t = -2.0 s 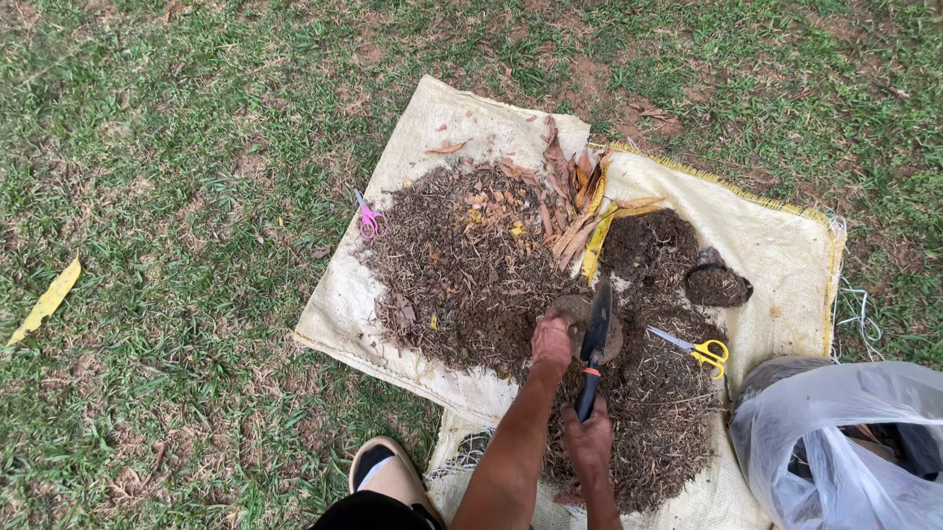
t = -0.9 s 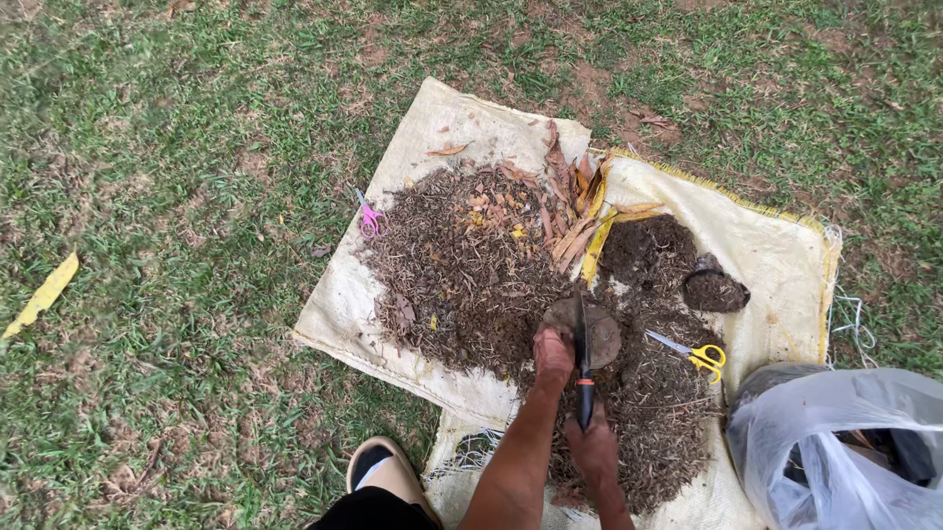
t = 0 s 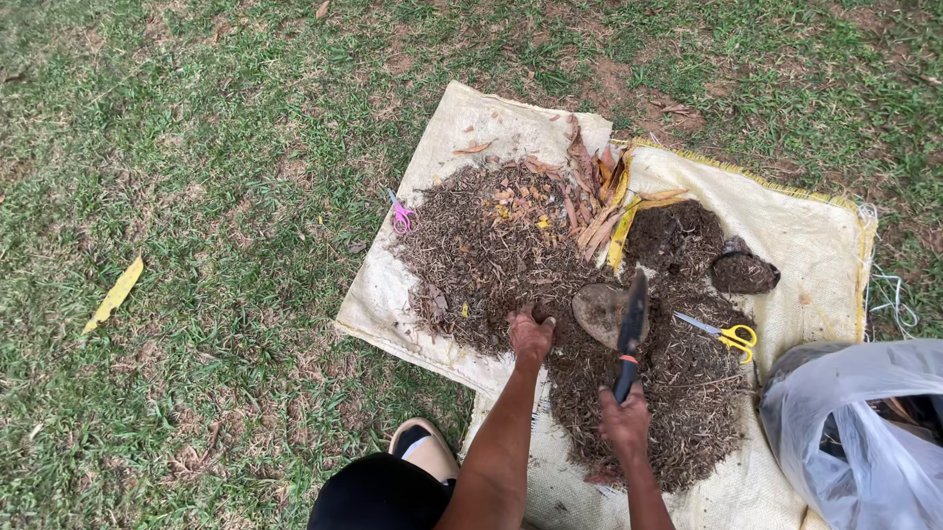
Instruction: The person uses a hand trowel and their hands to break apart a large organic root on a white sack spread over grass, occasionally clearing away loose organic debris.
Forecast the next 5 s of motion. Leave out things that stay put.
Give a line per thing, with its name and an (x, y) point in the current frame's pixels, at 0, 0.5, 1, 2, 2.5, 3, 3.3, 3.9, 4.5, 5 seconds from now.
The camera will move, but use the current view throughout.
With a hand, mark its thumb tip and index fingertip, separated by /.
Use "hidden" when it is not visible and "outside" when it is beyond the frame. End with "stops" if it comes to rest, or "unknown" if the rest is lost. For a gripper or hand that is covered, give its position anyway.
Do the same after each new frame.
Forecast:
black hand trowel with orange band: (631, 337) (620, 338) (619, 345) (601, 334) (598, 340) (597, 344) (600, 343) (607, 335) (623, 321) (627, 316)
dark brown clump of roots and soil: hidden hidden hidden hidden hidden (536, 335) (561, 321) (576, 310) (584, 309) (585, 308)
left hand: (552, 324)/(534, 306) (566, 324)/(557, 310) (557, 328)/(564, 316) (560, 295)/(546, 276) (543, 333)/(508, 333) (556, 342)/(520, 323) (572, 338)/(548, 312) (578, 324)/(565, 300) stops
right hand: (602, 392)/(619, 382) (598, 395)/(609, 392) (594, 401)/(608, 398) (578, 392)/(590, 388) (577, 392)/(590, 388) (576, 399)/(590, 401) (585, 399)/(597, 395) (592, 388)/(608, 381) (600, 379)/(617, 370) (600, 369)/(613, 371)

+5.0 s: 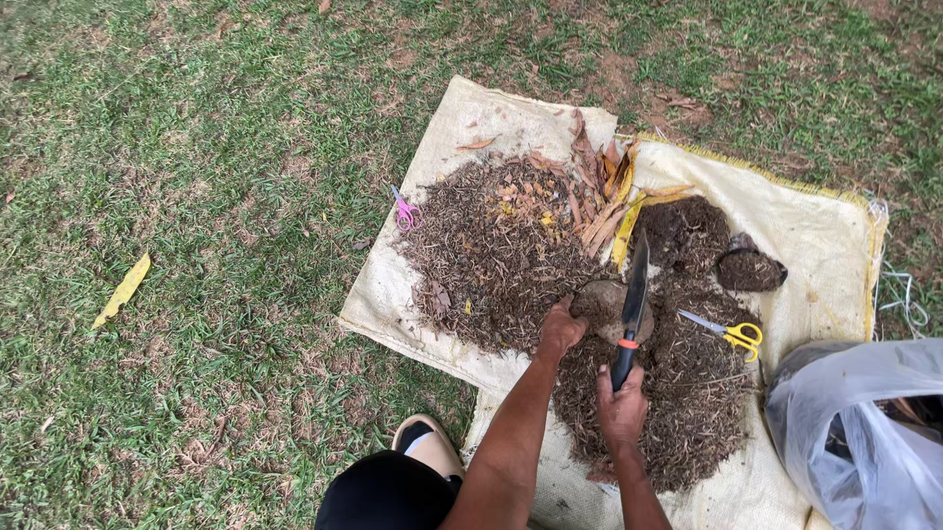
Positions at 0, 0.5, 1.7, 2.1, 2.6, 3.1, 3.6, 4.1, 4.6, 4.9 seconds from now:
black hand trowel with orange band: (632, 317) (644, 330) (656, 311) (649, 314) (622, 331) (626, 337) (622, 337) (622, 326) (632, 322) (620, 331)
dark brown clump of roots and soil: (589, 308) (580, 293) (616, 307) (616, 310) (606, 304) (594, 304) stops
left hand: (582, 321)/(564, 295) (585, 304)/(572, 282) (599, 332)/(596, 294) (594, 327)/(591, 289) (600, 332)/(580, 291) (594, 323)/(572, 295) (599, 340)/(575, 312) (600, 342)/(570, 308) (606, 336)/(578, 308) (605, 336)/(575, 307)
right hand: (604, 371)/(618, 372) (612, 383)/(622, 384) (623, 374)/(640, 368) (619, 374)/(633, 372) (600, 383)/(616, 382) (609, 394)/(627, 383) (604, 392)/(621, 388) (604, 383)/(616, 380) (608, 381)/(626, 384) (607, 390)/(618, 390)

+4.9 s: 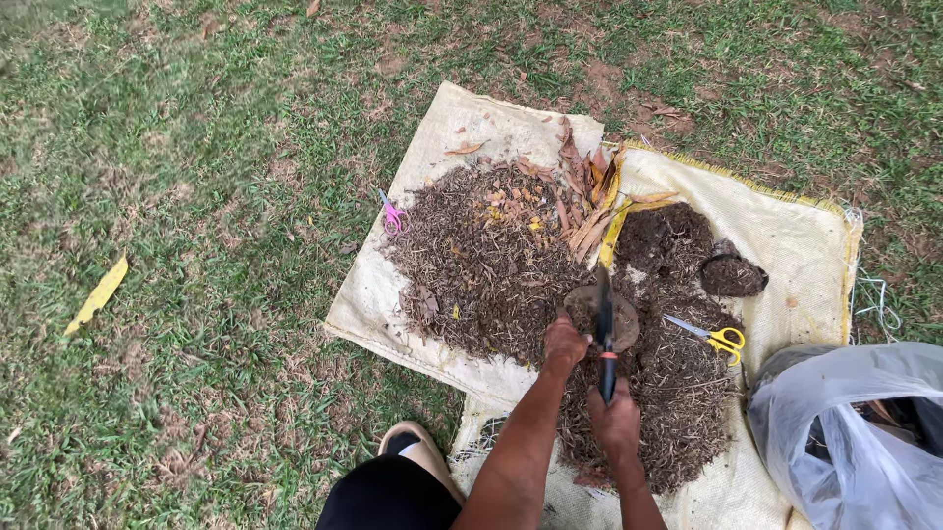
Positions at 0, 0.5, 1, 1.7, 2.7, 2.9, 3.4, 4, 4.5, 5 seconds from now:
black hand trowel with orange band: (606, 334) (625, 318) (620, 317) (630, 333) (633, 329) (652, 315) (616, 314) (619, 299) (625, 298) (632, 311)
dark brown clump of roots and soil: (582, 312) (589, 315) (579, 310) (559, 291) (589, 307) (585, 308) (587, 311) (589, 318) stops
left hand: (591, 339)/(561, 311) (591, 340)/(557, 307) (585, 333)/(556, 311) (571, 305)/(555, 286) (595, 319)/(588, 298) (588, 317)/(570, 298) (589, 315)/(567, 302) (590, 320)/(571, 315) stops
right hand: (595, 392)/(605, 392) (600, 380)/(614, 379) (613, 374)/(631, 358) (605, 388)/(618, 379) (609, 376)/(618, 378) (618, 365)/(629, 369) (597, 363)/(609, 367) (607, 357)/(620, 353) (607, 358)/(619, 359) (608, 368)/(617, 367)

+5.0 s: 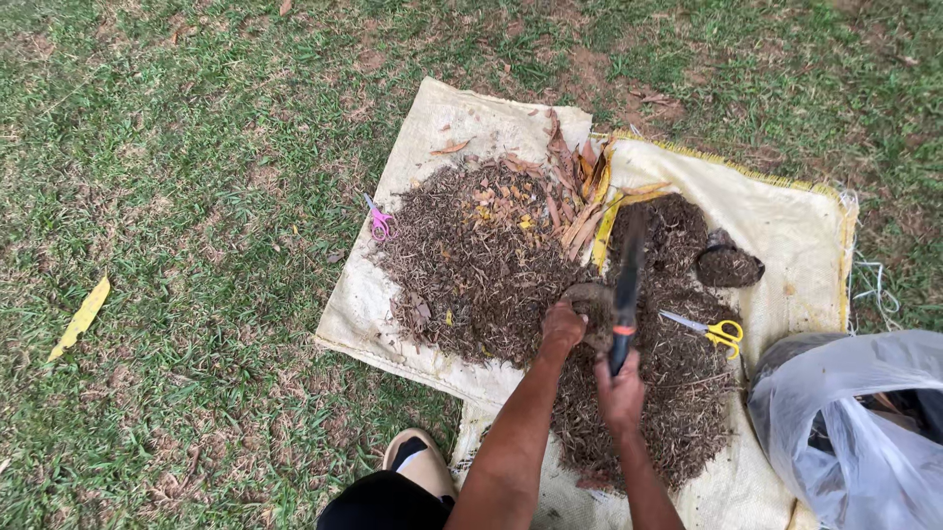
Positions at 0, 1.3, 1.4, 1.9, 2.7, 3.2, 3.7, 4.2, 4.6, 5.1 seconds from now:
black hand trowel with orange band: (626, 300) (643, 323) (640, 327) (657, 312) (620, 322) (623, 312) (636, 306) (616, 318) (643, 304) (629, 296)
dark brown clump of roots and soil: (585, 311) (546, 287) (552, 286) (570, 302) (577, 310) stops
left hand: (584, 317)/(567, 306) (559, 292)/(547, 279) (563, 294)/(552, 279) (579, 312)/(566, 301) (585, 321)/(566, 307) (585, 314)/(568, 306) (584, 318)/(566, 312) (582, 322)/(566, 312) (584, 317)/(569, 305) (584, 313)/(563, 303)
right hand: (603, 359)/(613, 357) (616, 375)/(629, 374) (611, 378)/(624, 379) (620, 366)/(633, 364) (596, 375)/(609, 373) (599, 365)/(614, 370) (604, 362)/(615, 366) (594, 371)/(606, 369) (606, 362)/(617, 362) (601, 353)/(615, 356)

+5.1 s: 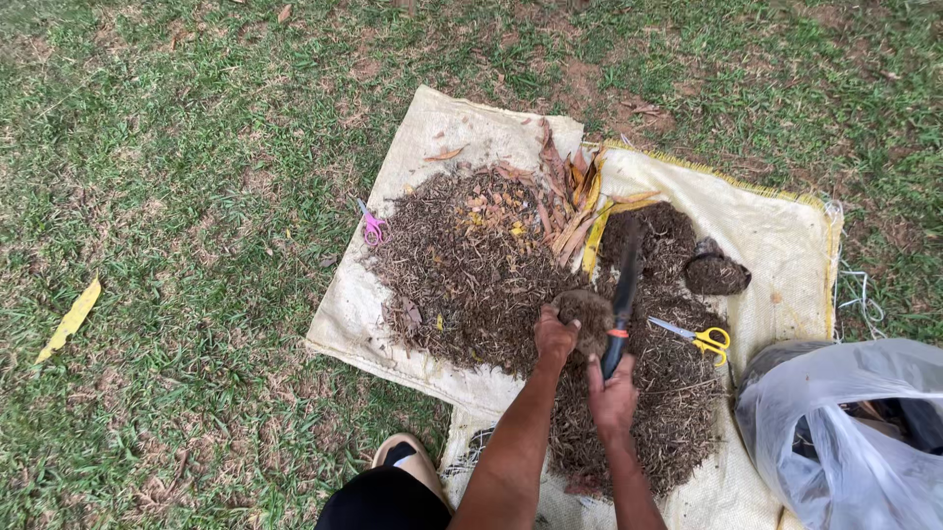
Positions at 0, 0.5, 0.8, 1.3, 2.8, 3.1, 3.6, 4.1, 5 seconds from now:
black hand trowel with orange band: (623, 305) (592, 324) (617, 299) (637, 326) (607, 333) (642, 310) (625, 303) (631, 316) (629, 314)
dark brown clump of roots and soil: (572, 312) (567, 316) (572, 311) (545, 310) (577, 314) (567, 307) (570, 303) (571, 305) (577, 313)
left hand: (578, 321)/(558, 311) (573, 328)/(556, 314) (576, 323)/(556, 310) (552, 316)/(546, 314) (589, 328)/(565, 307) (577, 320)/(564, 300) (578, 317)/(561, 297) (575, 318)/(555, 296) (588, 328)/(569, 308)
right hand: (595, 360)/(608, 364) (580, 373)/(594, 376) (595, 357)/(606, 358) (607, 377)/(624, 377) (590, 384)/(606, 383) (614, 362)/(618, 374) (599, 356)/(606, 361) (600, 365)/(610, 372) (603, 368)/(611, 378)

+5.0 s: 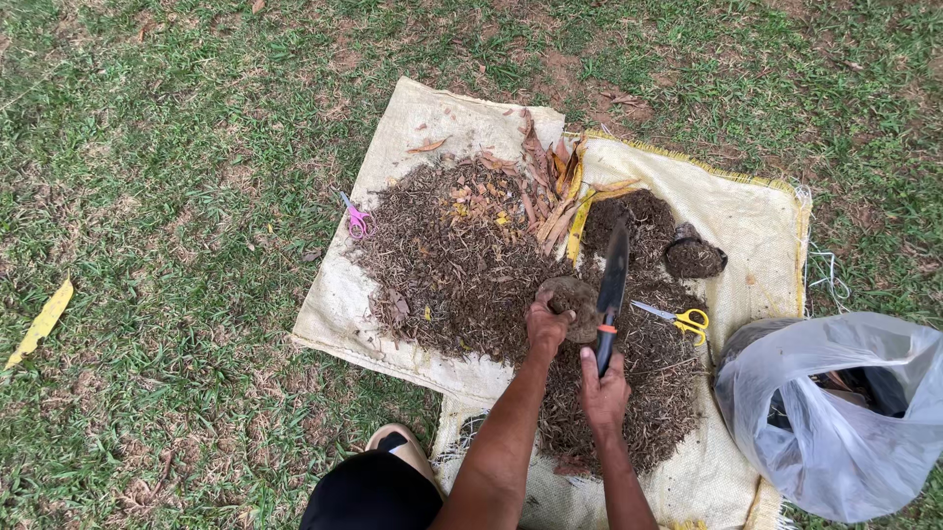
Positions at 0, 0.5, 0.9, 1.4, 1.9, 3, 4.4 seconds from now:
black hand trowel with orange band: (610, 300) (611, 314) (603, 319) (599, 317) (619, 315) (574, 337) (598, 321)
right hand: (587, 352)/(595, 362) (590, 364)/(595, 374) (586, 363)/(593, 374) (580, 365)/(585, 377) (591, 364)/(596, 369) (561, 385)/(575, 385) (579, 371)/(586, 377)

